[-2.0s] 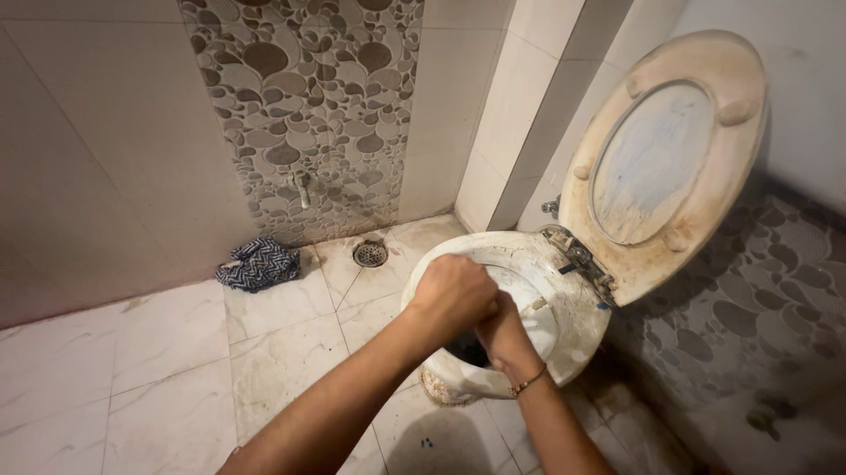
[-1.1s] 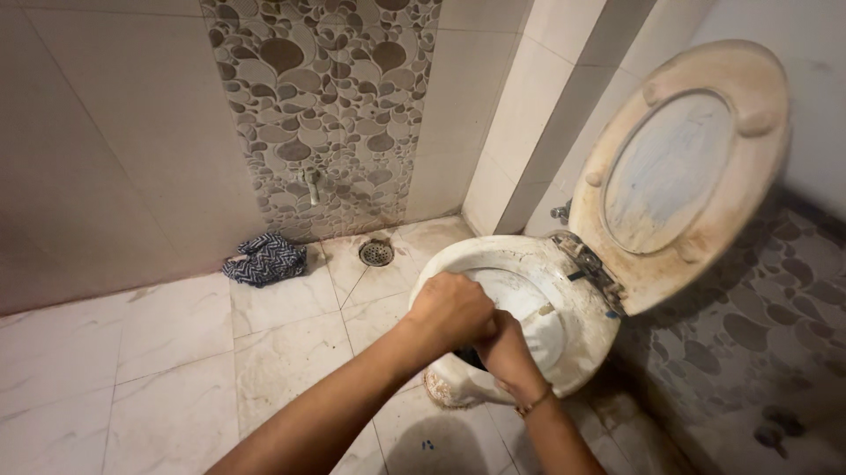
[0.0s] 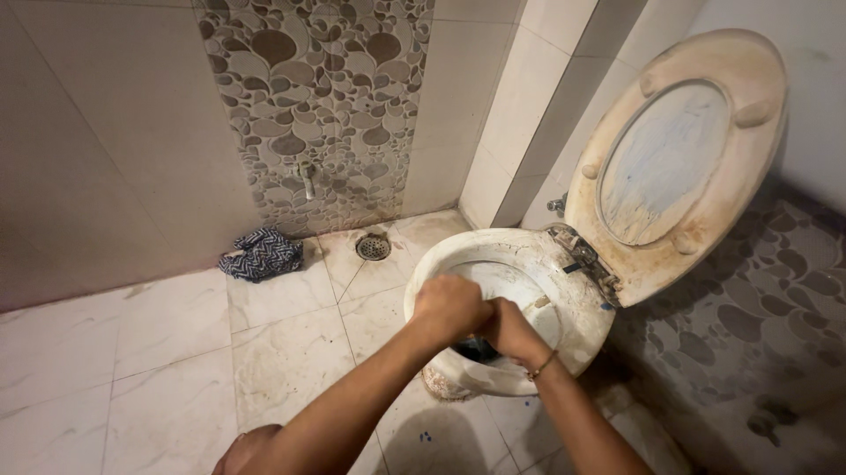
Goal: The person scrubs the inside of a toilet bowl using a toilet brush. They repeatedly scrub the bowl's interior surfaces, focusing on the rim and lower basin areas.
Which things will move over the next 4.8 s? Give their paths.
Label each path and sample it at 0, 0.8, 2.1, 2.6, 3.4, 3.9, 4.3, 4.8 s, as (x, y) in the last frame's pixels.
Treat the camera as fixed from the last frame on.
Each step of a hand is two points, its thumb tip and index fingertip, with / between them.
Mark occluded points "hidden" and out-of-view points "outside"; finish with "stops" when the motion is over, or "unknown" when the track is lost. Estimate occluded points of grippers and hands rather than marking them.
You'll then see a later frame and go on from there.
dark toilet brush: (476, 347) (490, 357) (533, 343) (534, 340) (536, 346) (535, 346) (534, 349) (529, 339)
left hand: (487, 304)/(465, 305) (497, 323)/(480, 323) (527, 327)/(511, 333) (528, 328)/(512, 337) (527, 330)/(514, 342) (529, 329)/(519, 338) (533, 346)/(519, 354) (536, 339)/(519, 350)
right hand: (471, 323)/(472, 323) (497, 340)/(497, 333) (530, 333)/(518, 329) (534, 336)/(524, 334) (539, 341)/(528, 340) (539, 335)/(528, 337) (540, 353)/(529, 353) (537, 341)/(531, 343)

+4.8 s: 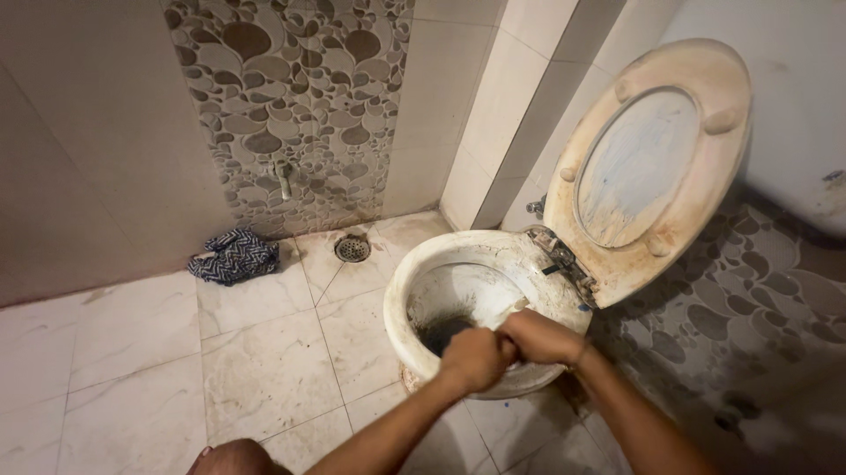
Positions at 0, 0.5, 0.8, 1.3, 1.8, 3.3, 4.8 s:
dark toilet brush: (506, 346) (512, 343) (512, 332) (514, 330) (522, 329) (503, 340) (493, 339)
left hand: (513, 345)/(497, 356) (519, 340)/(502, 352) (521, 332)/(504, 343) (523, 334)/(507, 344) (529, 338)/(516, 341) (507, 342)/(496, 348) (494, 338)/(473, 348)
right hand: (514, 348)/(508, 350) (518, 346)/(513, 349) (515, 339)/(509, 341) (512, 334)/(510, 344) (523, 339)/(517, 342) (509, 343)/(503, 341) (495, 343)/(491, 341)

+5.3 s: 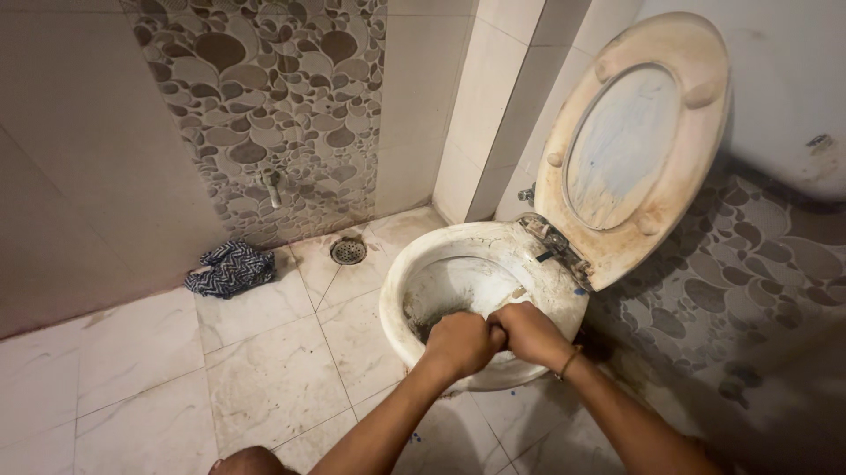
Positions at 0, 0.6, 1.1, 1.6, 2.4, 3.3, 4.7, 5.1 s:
dark toilet brush: (496, 330) (493, 321) (484, 323) (484, 336) (471, 349) (467, 349) (454, 351) (452, 353)
left hand: (496, 333)/(478, 345) (497, 325)/(479, 335) (490, 327)/(477, 336) (490, 330)/(476, 337) (485, 326)/(465, 331) (468, 328)/(458, 328) (456, 325)/(438, 324) (461, 329)/(443, 330)
right hand: (499, 338)/(492, 333) (494, 331)/(484, 323) (489, 330)/(480, 326) (489, 331)/(477, 325) (488, 332)/(473, 323) (465, 331)/(449, 320) (446, 336)/(441, 324) (448, 336)/(442, 327)

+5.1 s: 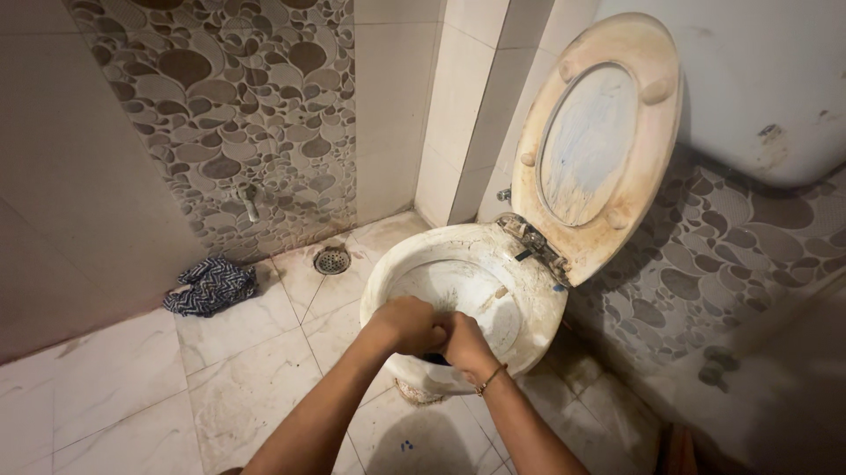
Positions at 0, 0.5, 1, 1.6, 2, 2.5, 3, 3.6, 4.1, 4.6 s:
dark toilet brush: (434, 356) (431, 354) (422, 356) (420, 350) (418, 347) (422, 345) (419, 352) (429, 356) (446, 328) (442, 321)
left hand: (439, 332)/(423, 334) (444, 339)/(431, 331) (436, 339)/(421, 325) (437, 336)/(422, 320) (435, 333)/(415, 318) (436, 333)/(418, 318) (431, 336)/(411, 326) (437, 341)/(417, 332) (449, 340)/(435, 342) (445, 338)/(423, 350)
right hand: (429, 340)/(423, 332) (433, 337)/(431, 334) (428, 335)/(429, 332) (426, 333)/(430, 333) (418, 328)/(425, 334) (421, 328)/(426, 328) (425, 338)/(424, 330) (429, 340)/(428, 340) (437, 352)/(435, 348) (442, 360)/(442, 347)

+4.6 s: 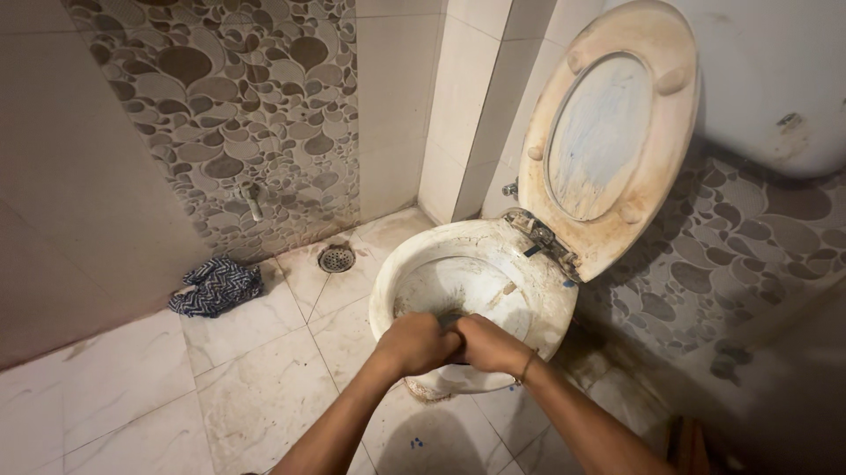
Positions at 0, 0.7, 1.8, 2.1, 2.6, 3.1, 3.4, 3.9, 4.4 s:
dark toilet brush: (452, 322) (456, 325) (471, 334) (467, 334) (489, 337) (487, 334) (483, 341) (475, 346) (476, 350)
left hand: (456, 340)/(434, 352) (469, 339)/(444, 351) (490, 348)/(470, 364) (492, 347)/(472, 359) (499, 332)/(480, 347) (498, 335)/(484, 349) (498, 341)/(486, 356) (492, 354)/(473, 366) (487, 356)/(468, 369)
right hand: (452, 361)/(451, 347) (460, 356)/(455, 342) (490, 362)/(480, 349) (490, 356)/(478, 346) (501, 345)/(482, 338) (501, 344)/(481, 337) (503, 347)/(484, 342) (498, 359)/(480, 351) (490, 366)/(479, 355)

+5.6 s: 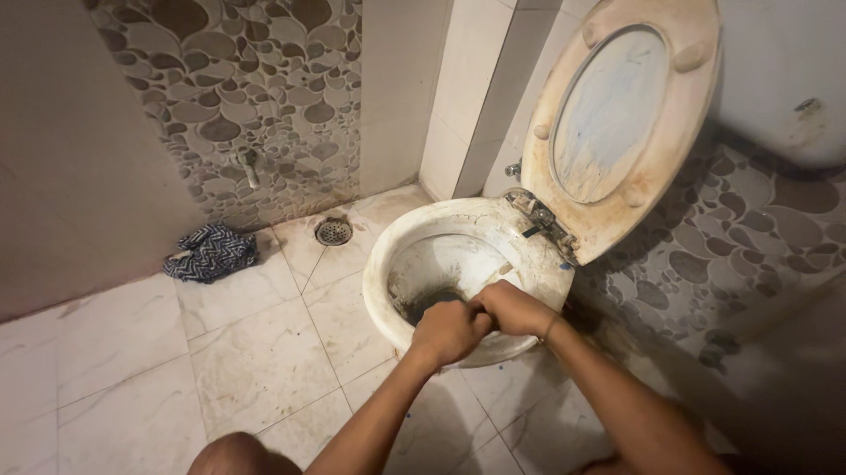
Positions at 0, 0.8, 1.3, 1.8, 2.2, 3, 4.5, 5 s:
dark toilet brush: (476, 310) (489, 295) (484, 294) (474, 300) (472, 296) (432, 292) (450, 292) (447, 292)
left hand: (487, 317)/(476, 322) (499, 301)/(475, 308) (494, 302)/(475, 309) (483, 302)/(460, 315) (478, 292)/(455, 304) (437, 307)/(412, 315) (411, 287)/(393, 287) (393, 279)/(383, 280)
right hand: (490, 321)/(473, 314) (496, 307)/(480, 298) (493, 312)/(476, 300) (475, 312)/(466, 303) (479, 303)/(467, 295) (426, 320)/(428, 311) (403, 291)/(408, 282) (396, 276)/(392, 261)

